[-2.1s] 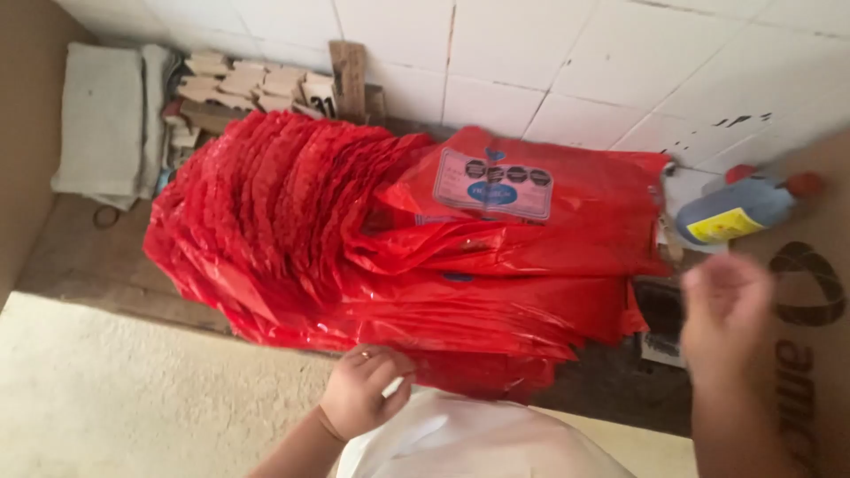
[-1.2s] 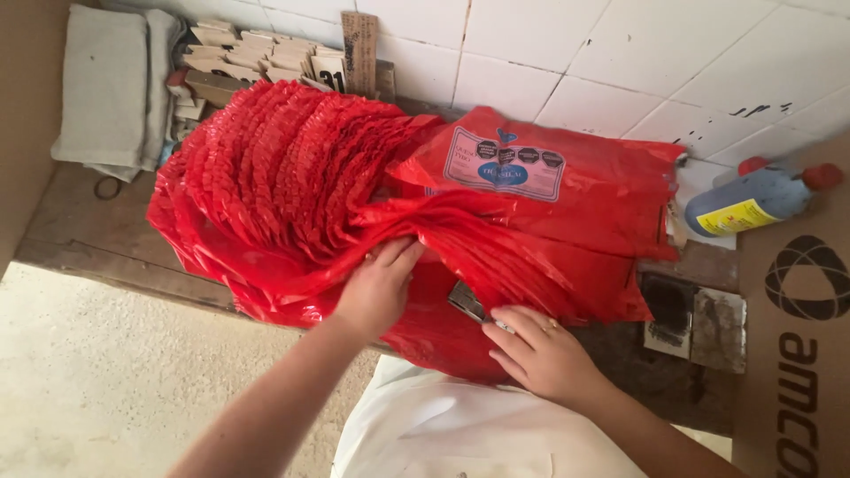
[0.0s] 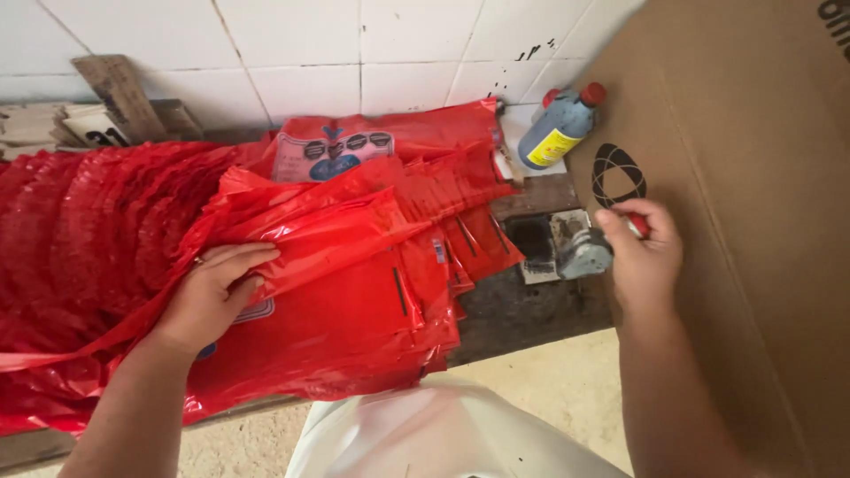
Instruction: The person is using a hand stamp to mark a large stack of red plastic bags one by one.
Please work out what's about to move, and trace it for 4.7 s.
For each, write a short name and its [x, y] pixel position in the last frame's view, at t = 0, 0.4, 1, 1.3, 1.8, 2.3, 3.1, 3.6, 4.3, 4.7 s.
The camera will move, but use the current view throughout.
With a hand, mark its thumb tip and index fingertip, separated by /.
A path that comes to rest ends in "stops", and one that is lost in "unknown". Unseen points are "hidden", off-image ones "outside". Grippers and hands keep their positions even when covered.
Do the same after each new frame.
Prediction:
hand stamp with red and white handle: [604, 244] [570, 221] [548, 222] [541, 220] [561, 226] [469, 262] [561, 239] [524, 158] [529, 206] [274, 324]
stack of red plastic bags: [259, 266] [261, 264] [256, 265] [254, 263] [250, 273] [249, 264] [206, 266] [218, 259] [209, 265] [214, 265]
left hand: [261, 279]/[279, 254] [264, 280]/[278, 256] [261, 282]/[276, 259] [262, 281]/[275, 257] [258, 279]/[275, 263] [229, 317]/[253, 273] [242, 337]/[255, 303] [239, 334]/[254, 304] [208, 358]/[244, 307] [222, 359]/[227, 307]
right hand: [603, 212]/[621, 206] [578, 228]/[593, 205] [550, 228]/[557, 199] [542, 226]/[549, 193] [572, 225]/[593, 195] [487, 259]/[491, 229] [565, 239]/[597, 221] [519, 153]/[548, 134] [540, 205]/[570, 188] [279, 335]/[282, 290]

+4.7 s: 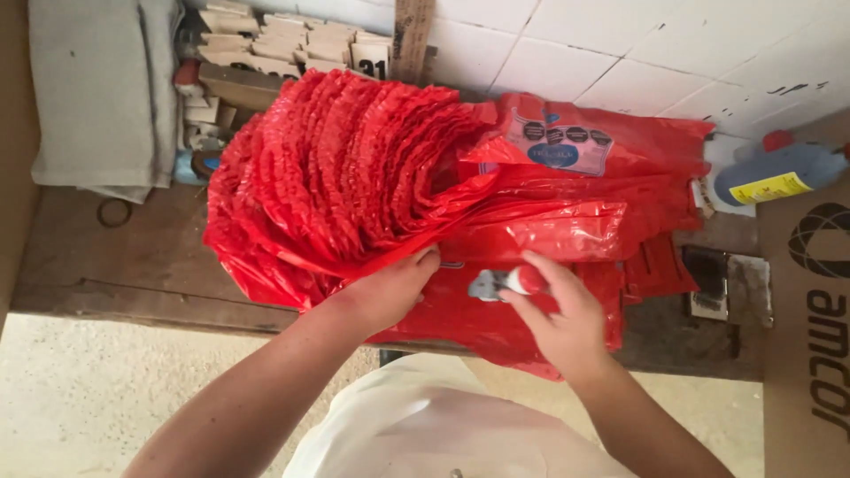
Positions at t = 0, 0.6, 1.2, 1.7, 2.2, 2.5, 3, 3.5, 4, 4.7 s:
hand stamp with red and white handle: [506, 283] [563, 270] [491, 300] [527, 264] [479, 293] [491, 266] [552, 300] [485, 299] [523, 259] [513, 309]
left hand: [418, 295]/[439, 252] [440, 309]/[449, 270] [445, 288]/[448, 260] [442, 290]/[449, 275] [442, 271]/[434, 256] [424, 308]/[433, 289] [442, 291]/[453, 279] [449, 265]/[440, 253] [425, 294]/[433, 277] [434, 257]/[432, 251]
right hand: [504, 294]/[527, 255] [568, 288]/[615, 246] [491, 312]/[513, 280] [533, 277]/[565, 239] [476, 305]/[497, 273] [490, 275]/[510, 237] [564, 310]/[596, 273] [482, 309]/[504, 277] [530, 264]/[557, 229] [515, 322]/[539, 283]

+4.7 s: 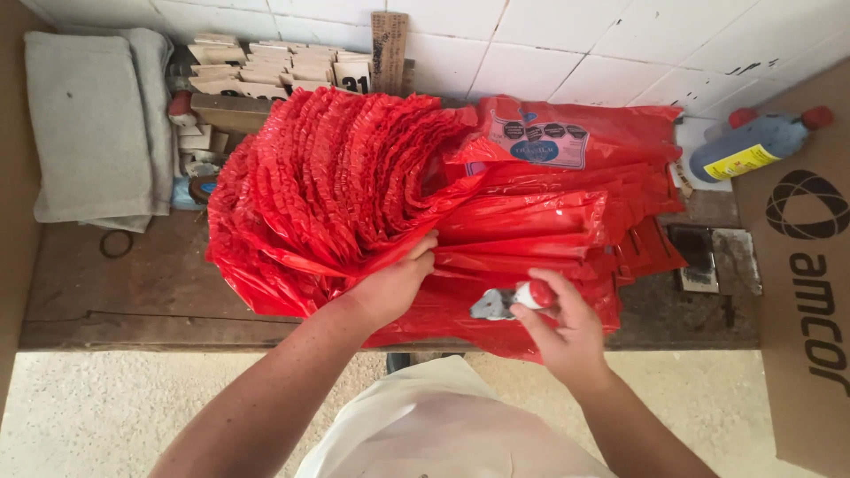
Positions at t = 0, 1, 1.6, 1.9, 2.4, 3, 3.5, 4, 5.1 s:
hand stamp with red and white handle: [511, 300] [764, 238] [735, 234] [735, 236] [507, 295] [483, 262] [505, 241] [545, 260] [480, 264]
stack of red plastic bags: [441, 219] [422, 218] [427, 218] [440, 220] [442, 220] [444, 221] [441, 223] stops
left hand: [431, 257]/[429, 253] [430, 267]/[434, 240] [425, 293]/[411, 296] [391, 252]/[403, 231] [435, 250]/[428, 234] [426, 244]/[426, 227] [467, 317]/[470, 304] [434, 273]/[438, 252] [430, 287]/[440, 266]
right hand: [515, 313]/[534, 273] [774, 242]/[814, 221] [739, 240]/[760, 217] [746, 237]/[780, 221] [510, 307]/[529, 269] [492, 267]/[507, 232] [529, 220]/[511, 204] [569, 240]/[560, 223] [487, 271]/[504, 235]

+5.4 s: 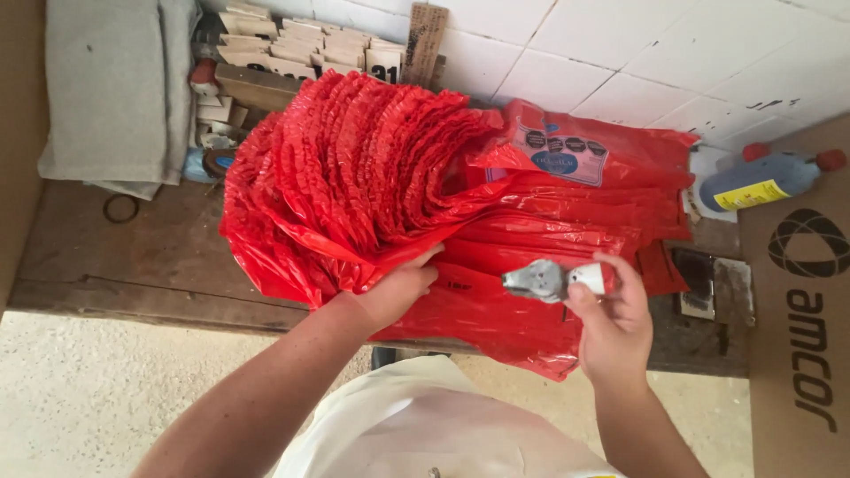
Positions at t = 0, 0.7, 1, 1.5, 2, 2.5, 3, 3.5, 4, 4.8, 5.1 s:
hand stamp with red and white handle: [558, 280] [470, 287] [578, 261] [747, 277] [730, 266] [639, 283] [475, 284] [527, 287] [542, 266] [487, 303] [471, 274]
stack of red plastic bags: [449, 215] [456, 217] [453, 220] [426, 218] [438, 216] [454, 221] [453, 214] stops
left hand: [435, 278]/[447, 250] [445, 274]/[442, 264] [439, 295]/[448, 255] [424, 305]/[431, 283] [423, 301]/[427, 290] [430, 271]/[428, 271] [444, 261]/[437, 251] [443, 261]/[435, 249] [439, 293]/[459, 265] [446, 258]/[449, 255] [439, 276]/[450, 262]
right hand: [569, 287]/[599, 256] [467, 293]/[482, 265] [593, 270]/[627, 239] [751, 281]/[788, 262] [741, 269]/[767, 249] [658, 290]/[683, 260] [470, 295]/[485, 264] [549, 269]/[546, 246] [569, 255]/[558, 229] [485, 316]/[503, 284] [469, 285]/[485, 251]

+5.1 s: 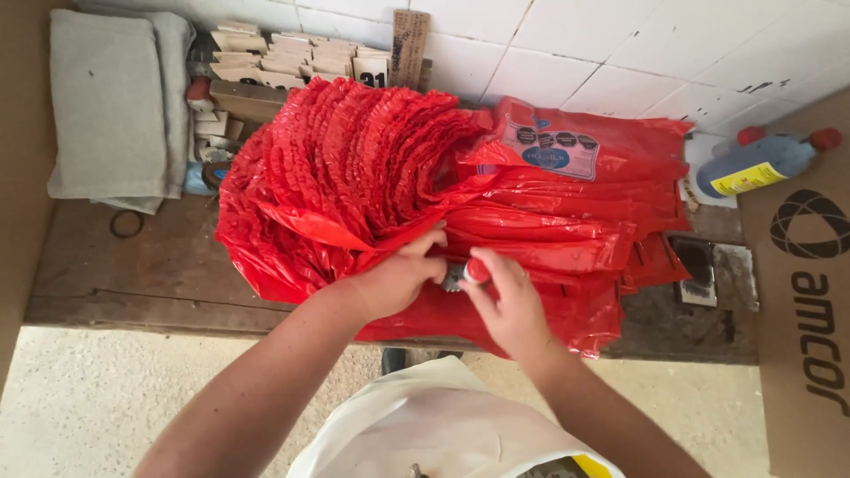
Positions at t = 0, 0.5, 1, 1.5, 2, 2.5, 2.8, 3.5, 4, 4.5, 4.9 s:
hand stamp with red and white handle: [464, 274] [529, 287] [475, 271] [506, 303] [489, 259] [533, 292] [464, 288] [503, 299] [493, 261] [753, 266] [726, 250]
left hand: [434, 278]/[443, 263] [432, 255]/[450, 241] [430, 294]/[437, 279] [436, 259]/[450, 237] [423, 310]/[428, 292] [433, 268]/[441, 255] [443, 277]/[443, 265] [438, 241]/[439, 247] [427, 289]/[437, 264] [418, 278]/[433, 266] [414, 298]/[427, 268]
right hand: [462, 284]/[475, 250] [539, 298]/[559, 258] [477, 277]/[491, 241] [513, 311]/[534, 272] [493, 268]/[509, 233] [542, 301]/[565, 263] [460, 298]/[472, 267] [509, 309]/[528, 272] [501, 266]/[517, 229] [758, 272]/[794, 252] [736, 254]/[758, 232]

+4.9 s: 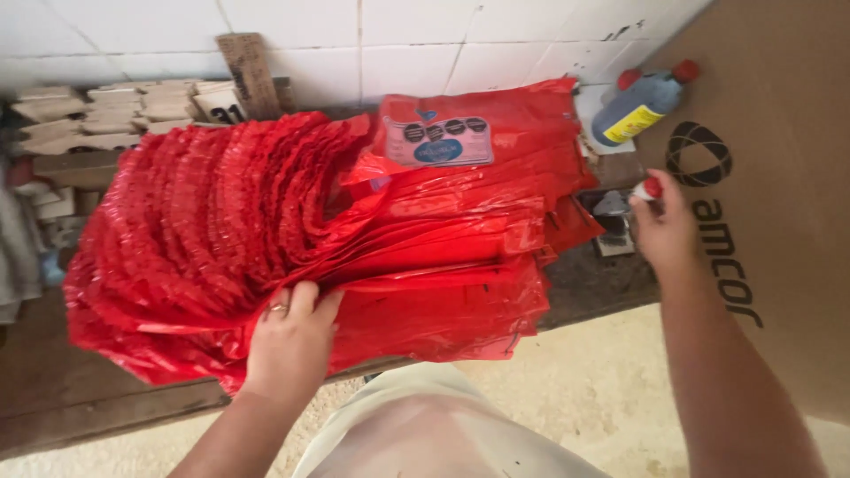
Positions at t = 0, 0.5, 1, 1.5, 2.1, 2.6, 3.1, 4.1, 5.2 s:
hand stamp with red and white handle: [628, 198] [616, 205] [471, 304] [350, 302] [396, 311] [424, 261] [662, 200] [596, 207] [449, 278]
stack of red plastic bags: [332, 239] [347, 243] [350, 237] [355, 235] [350, 236] [353, 233] [318, 234] [341, 240] [335, 240]
left hand: [332, 327]/[337, 293] [340, 348]/[338, 280] [314, 311]/[331, 300] [326, 293]/[334, 294] [320, 286]/[330, 290] [329, 284]/[334, 287] [312, 324]/[338, 292] [324, 327]/[313, 331] [335, 360]/[340, 303]
right hand: [637, 200]/[652, 174] [632, 205]/[658, 180] [484, 308]/[496, 267] [349, 310]/[350, 276] [405, 318]/[414, 272] [438, 265]/[450, 225] [673, 205]/[698, 178] [615, 210]/[636, 183] [463, 280]/[481, 239]

